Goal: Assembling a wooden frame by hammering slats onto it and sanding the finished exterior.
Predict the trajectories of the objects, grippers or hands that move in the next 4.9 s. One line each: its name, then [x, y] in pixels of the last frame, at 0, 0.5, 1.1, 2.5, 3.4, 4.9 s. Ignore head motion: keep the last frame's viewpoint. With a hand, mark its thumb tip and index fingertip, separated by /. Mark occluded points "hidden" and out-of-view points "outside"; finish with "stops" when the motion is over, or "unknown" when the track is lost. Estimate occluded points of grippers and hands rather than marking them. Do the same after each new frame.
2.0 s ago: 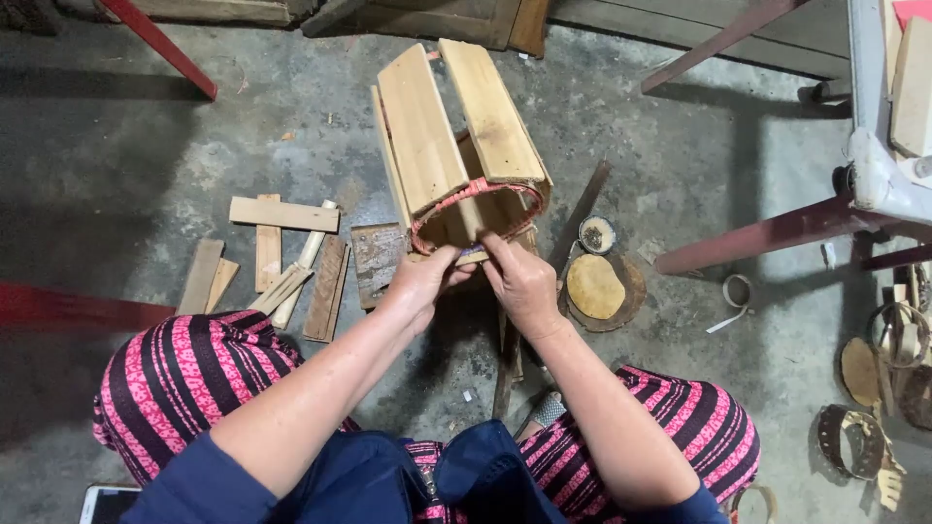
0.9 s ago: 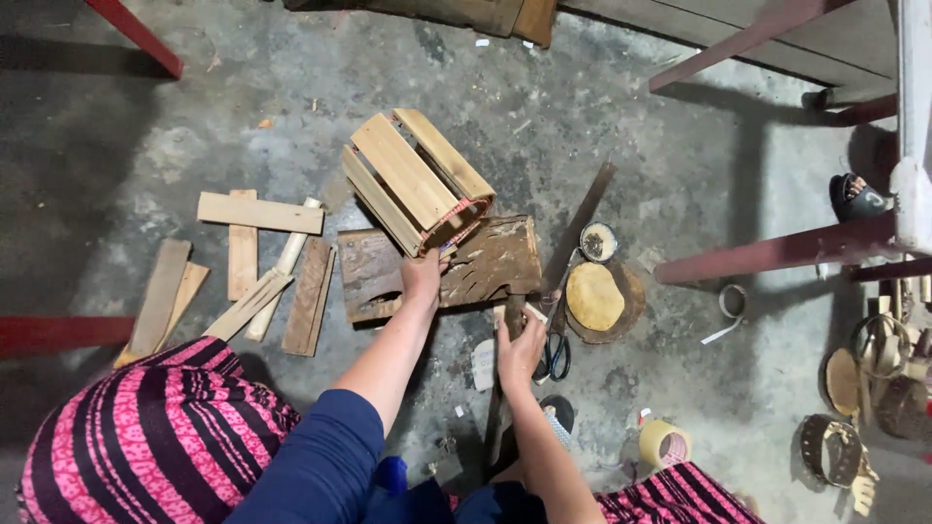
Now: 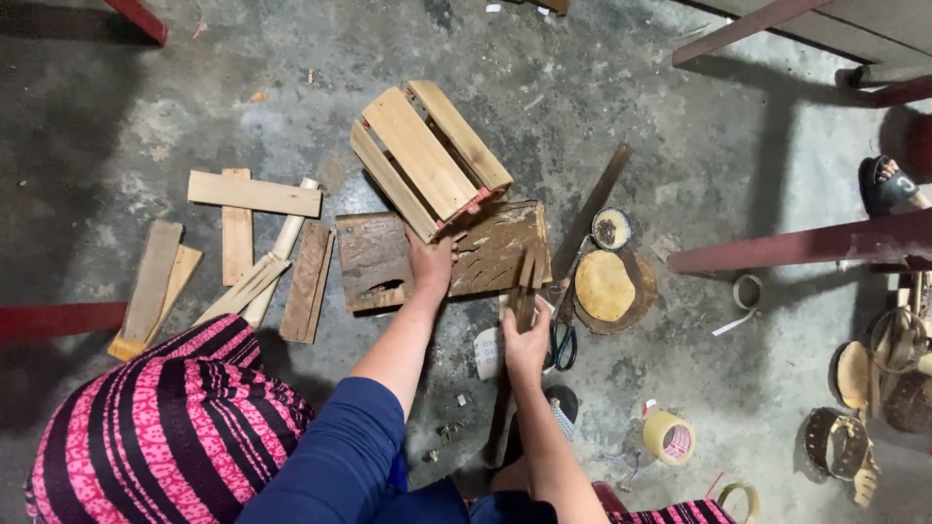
claw hammer: [515, 349] [489, 313] [479, 318] hidden hidden hidden
left hand: [444, 229]/[416, 219] [433, 234]/[429, 229] [436, 239]/[433, 231] [432, 227]/[432, 231] [439, 229]/[435, 231] [437, 261]/[444, 252]
right hand: [508, 311]/[534, 297] [474, 294]/[485, 276] [460, 283]/[475, 270] [468, 248]/[472, 229] [462, 235]/[464, 234] [469, 241]/[473, 238]

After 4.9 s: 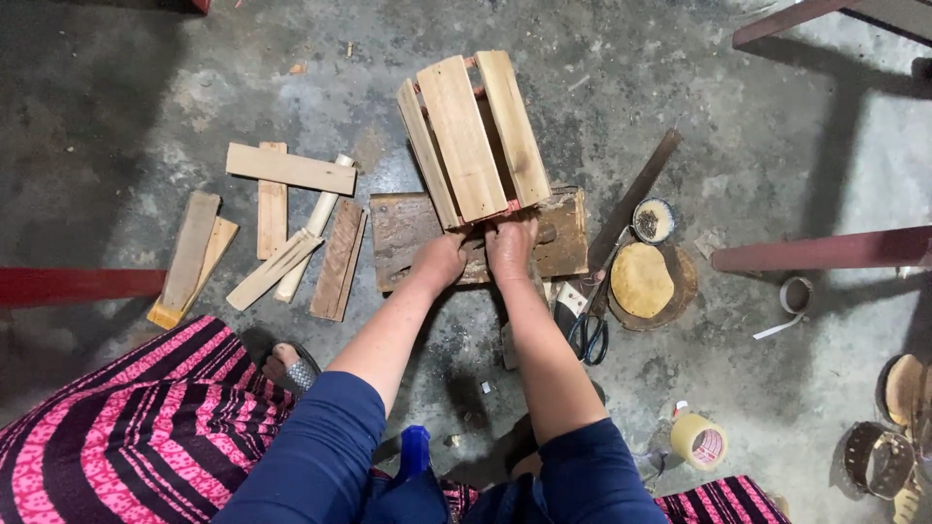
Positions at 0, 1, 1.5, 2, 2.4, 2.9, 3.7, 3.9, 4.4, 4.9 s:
claw hammer: hidden [536, 334] [502, 311] stops
right hand: [492, 234]/[497, 231] [522, 284]/[541, 260] [498, 262]/[503, 259] [492, 258]/[503, 253] [492, 259]/[502, 255] [483, 254]/[495, 251] [492, 261]/[506, 250] [486, 256]/[499, 244] stops

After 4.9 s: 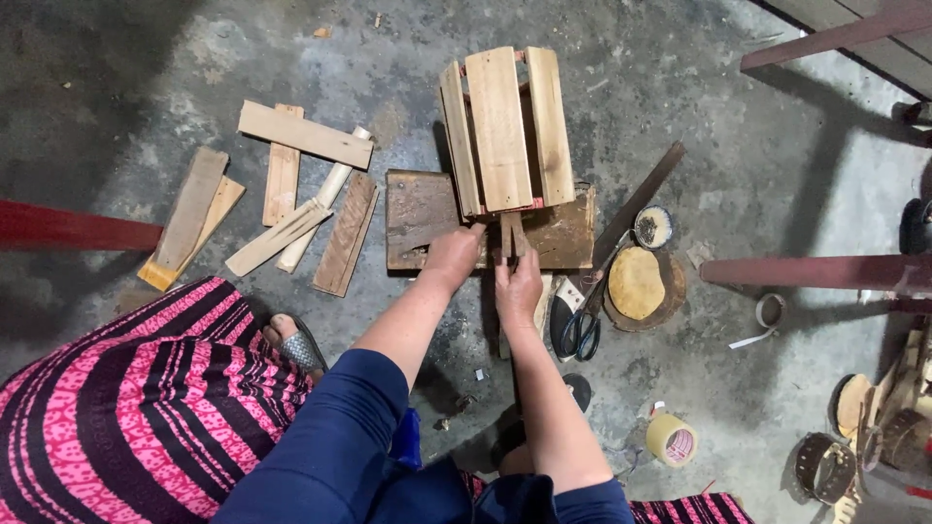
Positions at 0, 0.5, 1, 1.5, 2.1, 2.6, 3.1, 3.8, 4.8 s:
claw hammer: [514, 303] [515, 303] [513, 305] [516, 301] [519, 301] [518, 302] [517, 302] [539, 344] [527, 350]
right hand: [499, 253]/[510, 241] [499, 259]/[514, 237] [506, 256]/[517, 249] [499, 247]/[514, 233] [504, 251]/[521, 236] [500, 249]/[520, 228] [501, 248]/[515, 236] [532, 274]/[559, 265] [501, 219]/[507, 218]

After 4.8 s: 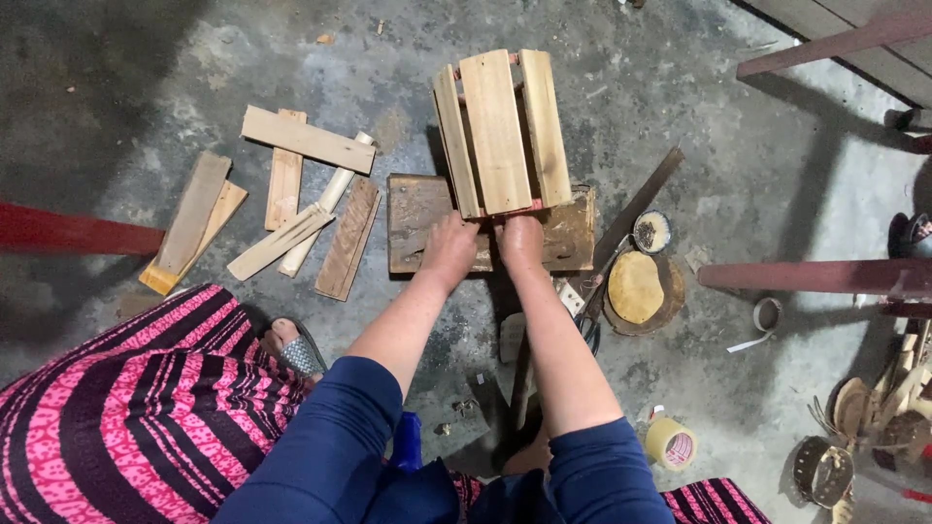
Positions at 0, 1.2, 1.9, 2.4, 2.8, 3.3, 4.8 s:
claw hammer: [524, 364] [524, 364] [524, 364] [524, 364] [524, 364] [538, 329] [508, 300]
right hand: [499, 229]/[505, 229] [510, 220]/[517, 206] [517, 223]/[520, 227] [517, 223]/[519, 228] [528, 221]/[529, 215] [526, 313]/[554, 289] [503, 268]/[526, 258]

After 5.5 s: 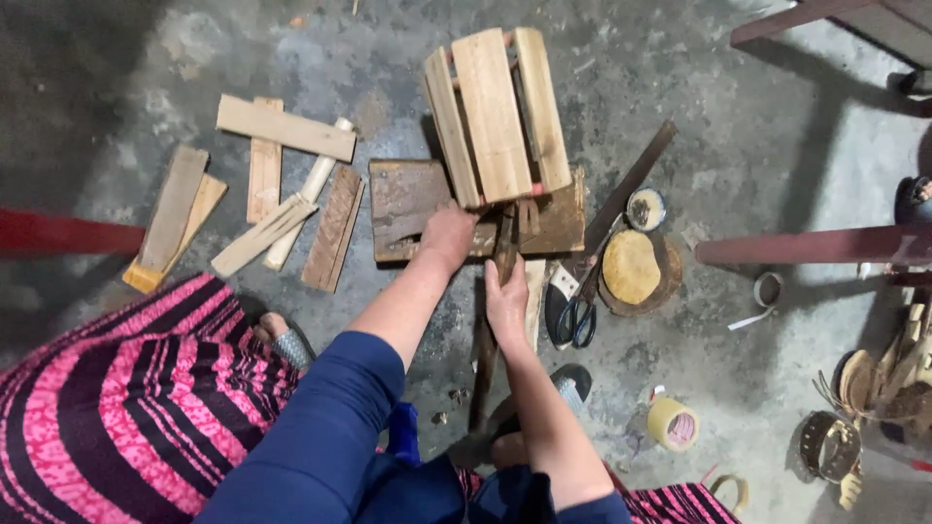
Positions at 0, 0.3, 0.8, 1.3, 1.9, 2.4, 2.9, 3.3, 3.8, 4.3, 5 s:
slatted wooden cylinder frame: [497, 119] [497, 120] [492, 121] [488, 123] [482, 123] [486, 123] [487, 122] [496, 125] [494, 129] [540, 89] [490, 163]
claw hammer: [498, 298] [502, 300] [499, 298] [503, 296] [521, 314] [535, 333] [542, 330] stops
left hand: [474, 219]/[462, 226] [474, 221]/[459, 226] [467, 224]/[463, 228] [463, 228]/[462, 229] [459, 226]/[465, 224] [458, 236]/[473, 210] [458, 237]/[477, 199] [464, 231]/[477, 193] [471, 192]/[422, 172] [505, 177]/[502, 169] [499, 297]/[504, 310]
right hand: [488, 263]/[508, 250] [491, 263]/[511, 252] [487, 263]/[507, 253] [494, 260]/[510, 251] [516, 281]/[538, 273] [526, 284]/[551, 275] [536, 217]/[581, 196] [532, 175]/[549, 130] [541, 186]/[559, 131] [599, 171]/[659, 101] [616, 403]/[649, 366]

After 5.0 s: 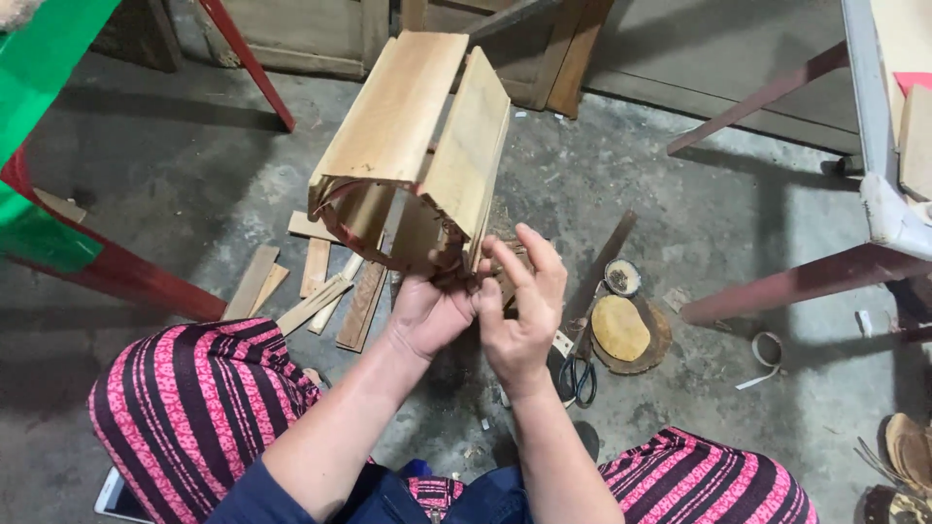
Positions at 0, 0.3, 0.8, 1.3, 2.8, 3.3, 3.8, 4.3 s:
slatted wooden cylinder frame: [412, 157] [403, 162] [416, 162] [465, 196] [477, 199] [446, 209] [429, 208] [379, 187]
left hand: [433, 251]/[436, 259] [444, 261]/[436, 263] [452, 250]/[458, 251] [479, 281]/[487, 276] [506, 316]/[472, 268] [500, 276]/[471, 257] [475, 251]/[454, 230] [355, 156]/[366, 154]
right hand: [484, 277]/[493, 242] [459, 295]/[476, 254] [485, 288]/[493, 244] [486, 269]/[547, 217] [498, 265]/[536, 232] [463, 275]/[505, 242] [424, 283]/[478, 243] [516, 254]/[536, 221]

